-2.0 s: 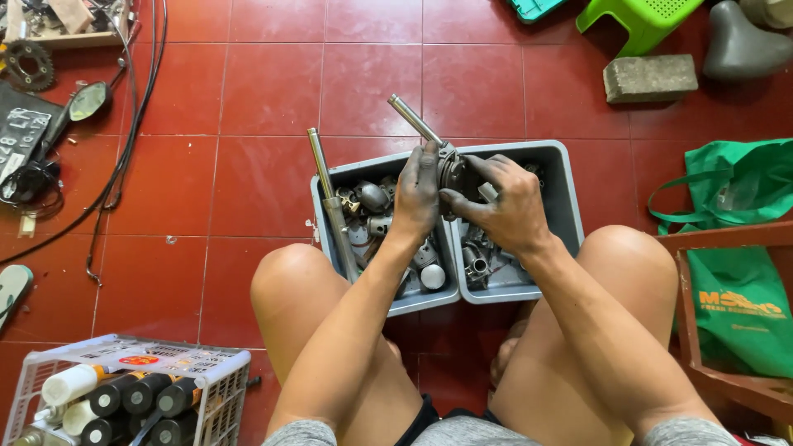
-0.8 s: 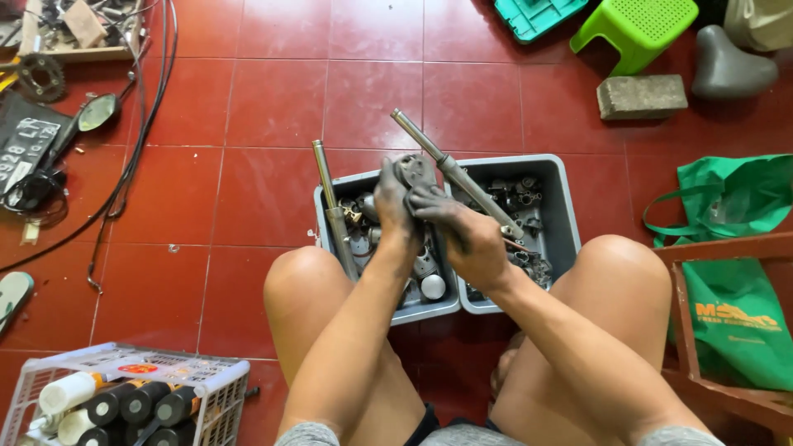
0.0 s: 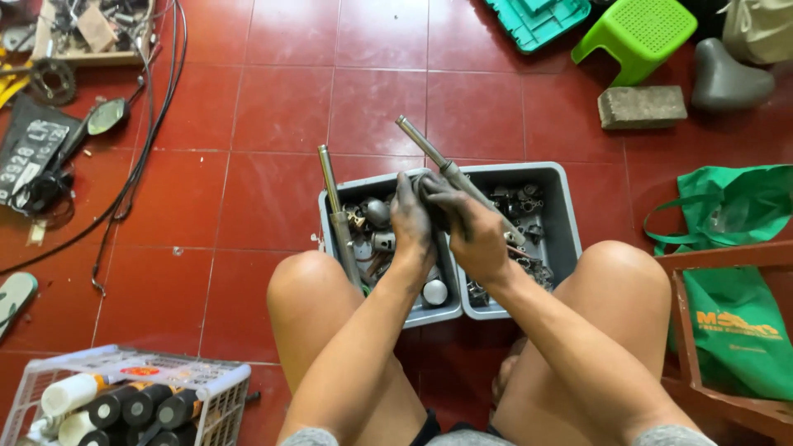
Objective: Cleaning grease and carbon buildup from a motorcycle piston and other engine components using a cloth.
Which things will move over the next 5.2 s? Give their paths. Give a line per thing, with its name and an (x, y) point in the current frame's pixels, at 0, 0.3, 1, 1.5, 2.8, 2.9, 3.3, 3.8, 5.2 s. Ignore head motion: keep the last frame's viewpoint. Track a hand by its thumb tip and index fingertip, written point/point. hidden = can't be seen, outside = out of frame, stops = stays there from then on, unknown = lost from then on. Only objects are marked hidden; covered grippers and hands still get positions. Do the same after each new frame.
rounded gray metal engine part: (424, 188) (422, 187) (436, 189) (446, 193) (419, 185) (407, 179) (431, 182) (426, 181) (400, 184)
small dark gray cloth: (435, 198) (434, 200) (481, 168) (474, 185) hidden hidden hidden hidden (460, 191)
left hand: (407, 172)/(428, 170) (404, 169)/(422, 172) (411, 160)/(436, 168) (428, 161)/(441, 187) (394, 158)/(412, 164) (384, 150)/(402, 159) (415, 158)/(427, 173) (404, 154)/(423, 171) (359, 163)/(395, 169)
right hand: (439, 197)/(420, 197) (437, 207)/(431, 207) (501, 171)/(503, 159) (461, 184)/(456, 180) (431, 223)/(415, 220) (431, 219)/(413, 216) (438, 212)/(429, 203) (436, 214)/(420, 210) (461, 182)/(456, 183)

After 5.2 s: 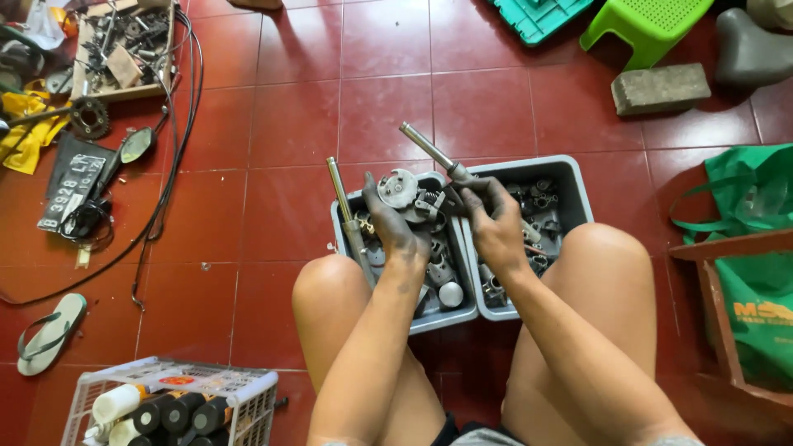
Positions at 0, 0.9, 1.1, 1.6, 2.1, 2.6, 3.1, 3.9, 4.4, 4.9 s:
rounded gray metal engine part: (404, 193) (444, 248) (418, 231) (439, 201) (425, 198) (449, 207) (453, 214) (453, 211) (457, 212) (432, 200)
small dark gray cloth: (461, 198) (494, 194) (494, 195) (495, 197) (496, 199) (490, 194) (485, 196) (482, 202) (487, 192) (474, 207)
left hand: (362, 176)/(398, 179) (436, 214)/(443, 223) (392, 201)/(414, 210) (430, 179)/(440, 167) (397, 160)/(424, 158) (439, 173)/(451, 171) (456, 180)/(460, 181) (450, 176)/(456, 181) (458, 177)/(462, 182) (427, 159)/(442, 165)
right hand: (462, 189)/(456, 190) (483, 191)/(483, 187) (443, 239)/(430, 234) (458, 213)/(445, 210) (508, 184)/(514, 177) (496, 176)/(495, 171) (457, 202)/(475, 181) (461, 204)/(474, 203) (467, 190)/(478, 193) (448, 215)/(460, 210)

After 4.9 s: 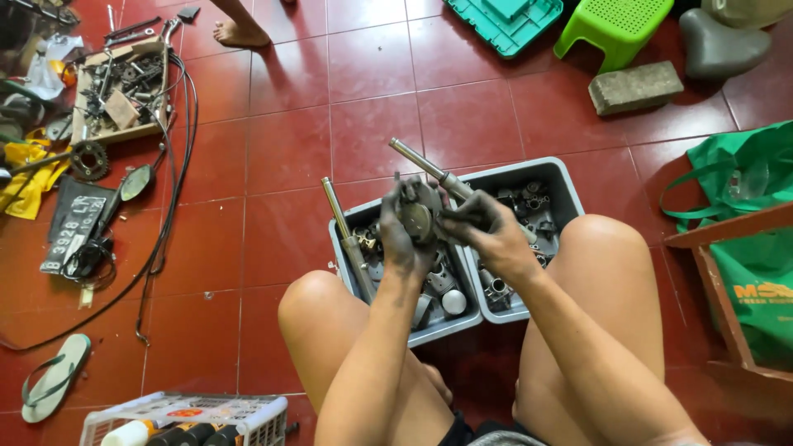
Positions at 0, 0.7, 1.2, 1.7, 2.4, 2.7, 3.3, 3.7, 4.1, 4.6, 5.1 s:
rounded gray metal engine part: (419, 214) (442, 209) (418, 214) (422, 215) (408, 217) (439, 224) (450, 226) (458, 237) (463, 239) (427, 220) (418, 215)
small dark gray cloth: (460, 217) (457, 205) (437, 213) hidden hidden hidden hidden hidden hidden hidden (448, 224)
left hand: (409, 175)/(425, 179) (419, 181)/(436, 185) (396, 186)/(416, 191) (386, 192)/(413, 196) (363, 189)/(406, 195) (414, 194)/(435, 198) (426, 199)/(444, 210) (439, 209)/(463, 214) (439, 198)/(468, 207) (403, 190)/(434, 193) (382, 180)/(414, 193)
right hand: (435, 227)/(447, 221) (459, 180)/(474, 155) (434, 223)/(446, 190) (442, 226)/(437, 202) (414, 251)/(420, 225) (431, 222)/(441, 180) (459, 204)/(448, 156) (469, 200)/(456, 160) (474, 199)/(462, 159) (426, 244)/(420, 182) (431, 230)/(435, 207)

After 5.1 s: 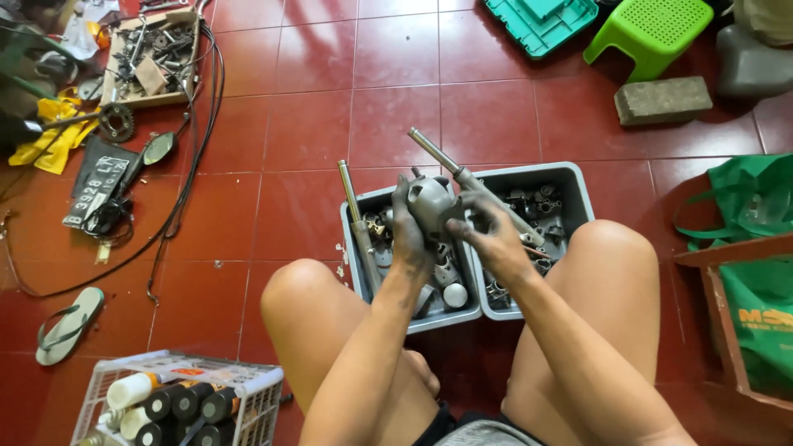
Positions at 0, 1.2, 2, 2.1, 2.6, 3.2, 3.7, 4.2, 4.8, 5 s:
rounded gray metal engine part: (430, 203) (489, 196) (448, 185) (456, 187) (449, 182) (427, 186) (449, 190) (431, 191) (434, 200) (423, 187)
small dark gray cloth: (458, 216) (500, 198) (474, 209) (476, 200) (459, 193) (451, 212) (454, 187) (448, 210) (439, 201) (446, 225)
left hand: (398, 165)/(429, 181) (498, 200)/(500, 163) (427, 186)/(447, 149) (453, 188)/(473, 159) (424, 176)/(466, 190) (383, 161)/(441, 163) (415, 157)/(456, 182) (396, 154)/(433, 165) (406, 160)/(443, 182) (398, 154)/(434, 175)
right hand: (442, 220)/(448, 198) (501, 180)/(503, 204) (444, 204)/(451, 194) (477, 173)/(470, 186) (456, 168)/(457, 189) (423, 210)/(431, 188) (450, 153)/(451, 172) (431, 187)/(436, 189) (431, 177)/(453, 192) (427, 225)/(438, 186)

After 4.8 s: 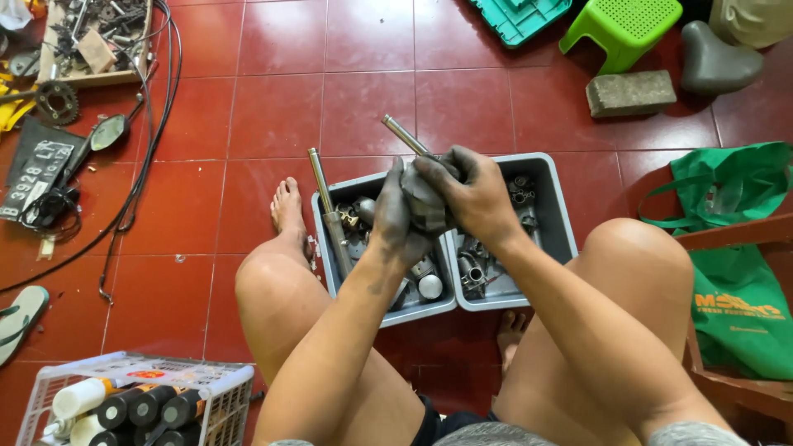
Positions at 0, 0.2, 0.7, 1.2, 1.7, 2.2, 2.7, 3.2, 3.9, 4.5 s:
rounded gray metal engine part: (423, 193) (411, 180) (429, 189) (417, 185) (409, 187) (415, 186) (394, 167) (382, 167) (429, 175) (411, 186)
small dark gray cloth: (428, 195) (435, 219) (432, 183) (448, 182) (442, 181) (464, 147) hidden hidden (441, 172) hidden
left hand: (393, 150)/(431, 174) (385, 144)/(422, 167) (398, 153)/(427, 179) (353, 143)/(397, 140) (344, 146)/(397, 147) (378, 143)/(402, 154) (363, 141)/(369, 140) (346, 136)/(356, 141) (410, 150)/(416, 145) (383, 146)/(393, 141)
right hand: (419, 169)/(442, 185) (415, 220)/(426, 178) (421, 148)/(437, 173) (404, 200)/(415, 172) (404, 210)/(410, 169) (441, 141)/(458, 143) (405, 216)/(391, 189) (407, 200)/(391, 192) (417, 163)/(438, 124) (414, 170)/(425, 126)

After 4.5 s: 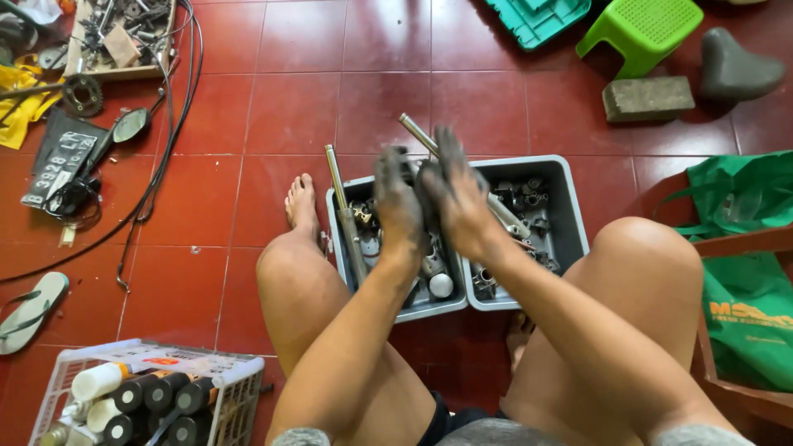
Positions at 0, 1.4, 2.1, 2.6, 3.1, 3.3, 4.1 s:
rounded gray metal engine part: (420, 186) (405, 182) (429, 190) (422, 184) (428, 187) (417, 181) (440, 194)
left hand: (394, 145)/(403, 141) (364, 153)/(394, 160) (405, 170)/(423, 167) (394, 151)/(416, 153) (412, 154)/(404, 142) (399, 149)/(396, 142) (433, 157)/(429, 144)
right hand: (424, 170)/(435, 127) (400, 198)/(415, 149) (438, 170)/(434, 132) (419, 185)/(425, 170) (422, 194)/(424, 165) (415, 192)/(421, 165) (447, 222)/(442, 178)

